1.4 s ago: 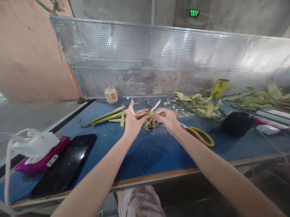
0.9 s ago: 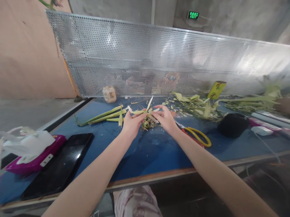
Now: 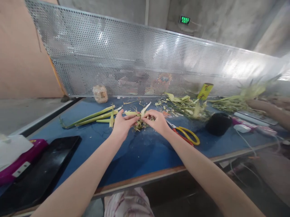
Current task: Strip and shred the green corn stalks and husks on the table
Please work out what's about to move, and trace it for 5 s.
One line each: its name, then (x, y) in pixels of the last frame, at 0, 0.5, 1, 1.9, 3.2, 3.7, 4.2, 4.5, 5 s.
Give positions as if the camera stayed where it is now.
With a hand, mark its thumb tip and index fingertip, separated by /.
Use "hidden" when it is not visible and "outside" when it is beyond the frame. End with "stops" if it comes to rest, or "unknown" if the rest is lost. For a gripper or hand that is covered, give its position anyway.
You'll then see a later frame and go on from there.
pale green corn husk strip: (141, 114) (141, 115) (141, 114) (142, 114) (139, 114) (144, 115) (145, 118) (145, 119) (145, 120)
left hand: (139, 118)/(123, 109) (141, 121)/(125, 107) (142, 118)/(127, 105) (144, 120)/(130, 103) (145, 122)/(132, 107) (148, 123)/(136, 102) (148, 124)/(137, 109) (148, 123)/(142, 110) (143, 119)/(134, 106)
right hand: (142, 118)/(143, 121) (144, 117)/(144, 119) (144, 117)/(144, 119) (143, 116)/(145, 117) (143, 119)/(142, 119) (143, 121)/(151, 113) (148, 112)/(147, 112) (146, 116)/(146, 113) (148, 119)/(149, 120)

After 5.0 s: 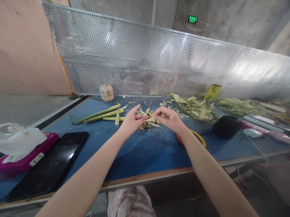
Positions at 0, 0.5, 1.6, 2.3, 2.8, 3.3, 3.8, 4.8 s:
pale green corn husk strip: (151, 119) (151, 117) (151, 120) (151, 113) (152, 116) (148, 120) (149, 118) (147, 115)
left hand: (149, 118)/(140, 105) (149, 118)/(142, 105) (152, 124)/(143, 104) (149, 118)/(126, 95) (151, 128)/(135, 103) (150, 115)/(138, 99) (152, 121)/(136, 105) (150, 118)/(134, 101)
right hand: (155, 118)/(155, 119) (156, 117)/(158, 118) (153, 119)/(155, 119) (147, 122)/(147, 113) (155, 112)/(156, 109) (148, 120)/(150, 118) (151, 116)/(152, 116) (151, 116)/(154, 108)

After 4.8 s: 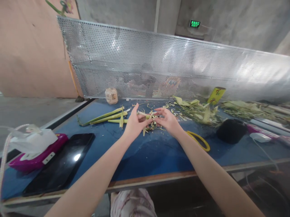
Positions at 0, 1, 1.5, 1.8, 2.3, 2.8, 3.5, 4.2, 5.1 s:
pale green corn husk strip: (150, 118) (151, 120) (154, 125) (153, 123) (150, 121) (151, 122) (154, 119) (152, 117) (146, 114)
left hand: (154, 120)/(138, 104) (154, 119)/(142, 106) (158, 125)/(153, 112) (156, 122)/(151, 110) (152, 118)/(140, 101) (151, 121)/(143, 100) (154, 125)/(140, 107) (154, 122)/(139, 101) (151, 116)/(133, 101)
right hand: (154, 119)/(157, 111) (155, 118)/(154, 119) (155, 118)/(157, 118) (157, 114)/(158, 117) (151, 121)/(147, 114) (152, 119)/(151, 123) (153, 117)/(155, 119) (154, 122)/(154, 111) (157, 120)/(153, 108)

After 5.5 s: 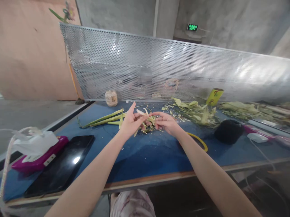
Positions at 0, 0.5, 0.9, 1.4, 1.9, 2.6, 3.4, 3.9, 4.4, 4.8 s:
pale green corn husk strip: (146, 116) (149, 120) (148, 120) (150, 122) (152, 122) (152, 120) (153, 122) (147, 120) (147, 118) (149, 121)
left hand: (148, 116)/(133, 102) (151, 120)/(136, 102) (149, 117)/(135, 99) (150, 125)/(142, 111) (153, 128)/(148, 115) (152, 124)/(146, 104) (152, 127)/(148, 105) (149, 120)/(140, 107) (148, 117)/(135, 108) (150, 120)/(136, 105)
right hand: (156, 122)/(151, 115) (149, 123)/(148, 126) (147, 121)/(148, 125) (149, 121)/(150, 121) (152, 118)/(151, 120) (152, 119)/(154, 123) (155, 116)/(159, 121) (149, 124)/(151, 130) (151, 125)/(153, 130) (150, 121)/(150, 122)

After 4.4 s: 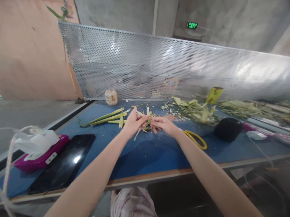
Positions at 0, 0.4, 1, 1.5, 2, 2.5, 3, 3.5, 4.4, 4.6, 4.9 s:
pale green corn husk strip: (148, 117) (150, 120) (149, 122) (151, 122) (153, 122) (152, 117) (152, 117) (151, 120) (147, 121) (146, 120) (146, 124)
left hand: (148, 116)/(135, 107) (150, 119)/(137, 104) (149, 119)/(139, 102) (151, 124)/(144, 110) (155, 126)/(148, 111) (151, 120)/(141, 105) (153, 121)/(139, 101) (155, 124)/(147, 106) (151, 121)/(144, 108) (149, 122)/(144, 108) (147, 122)/(144, 109)
right hand: (151, 123)/(153, 129) (151, 119)/(151, 121) (148, 125)/(147, 127) (150, 122)/(150, 122) (151, 120)/(152, 121) (155, 116)/(149, 117) (153, 117)/(150, 115) (154, 116)/(153, 119) (155, 114)/(155, 103) unknown

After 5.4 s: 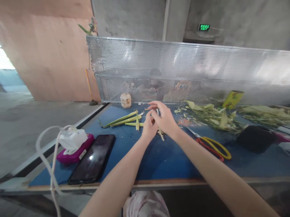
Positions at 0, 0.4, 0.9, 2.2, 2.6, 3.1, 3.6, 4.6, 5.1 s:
pale green corn husk strip: (161, 132) (156, 117) (158, 118) (162, 121) (161, 121) (161, 123) (158, 123) (159, 117) (158, 119)
left hand: (158, 119)/(153, 110) (158, 117)/(150, 108) (161, 118)/(146, 106) (162, 116)/(150, 104) (157, 114)/(143, 102) (162, 119)/(149, 102) (161, 118)/(149, 103) (161, 118)/(146, 106) (160, 119)/(144, 109)
right hand: (152, 113)/(147, 105) (160, 121)/(160, 126) (164, 121)/(167, 128) (161, 121)/(159, 123) (159, 121)/(159, 124) (160, 124)/(158, 127) (157, 125)/(155, 131) (162, 126)/(163, 109) (161, 124)/(159, 123)

